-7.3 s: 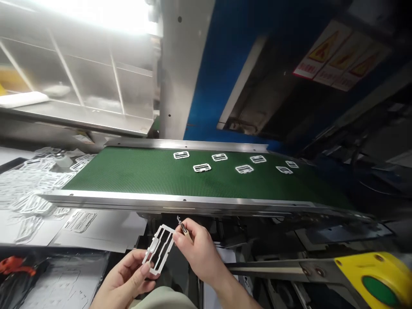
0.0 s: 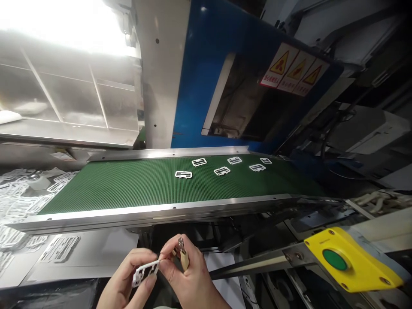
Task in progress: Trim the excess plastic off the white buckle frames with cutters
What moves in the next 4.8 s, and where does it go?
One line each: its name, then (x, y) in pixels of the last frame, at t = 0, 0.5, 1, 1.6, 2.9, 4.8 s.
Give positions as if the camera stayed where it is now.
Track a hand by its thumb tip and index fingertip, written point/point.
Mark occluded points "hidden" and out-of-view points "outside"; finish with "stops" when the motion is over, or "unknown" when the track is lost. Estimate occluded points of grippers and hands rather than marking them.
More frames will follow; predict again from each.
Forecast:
small cutters with tan handles: (183, 255) (186, 269) (181, 272) (171, 267) (164, 273) (151, 273)
white plastic buckle frame: (146, 271) (148, 268) (144, 270) (143, 267) (137, 282) hidden
right hand: (160, 262)/(162, 258) (160, 271)/(163, 263) (159, 278)/(159, 267) (159, 283)/(164, 247) (150, 294)/(156, 258) (135, 296)/(138, 274)

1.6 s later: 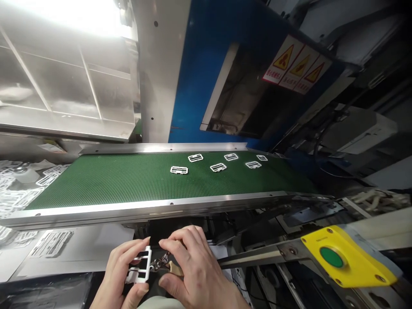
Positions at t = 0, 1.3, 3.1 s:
small cutters with tan handles: (169, 264) (162, 271) (148, 273)
white plastic buckle frame: (139, 265) (132, 281) hidden
left hand: (141, 273)/(146, 241) (116, 285)/(140, 291) unknown
right hand: (156, 282)/(161, 245) (147, 295)/(153, 257) (130, 297)/(133, 273)

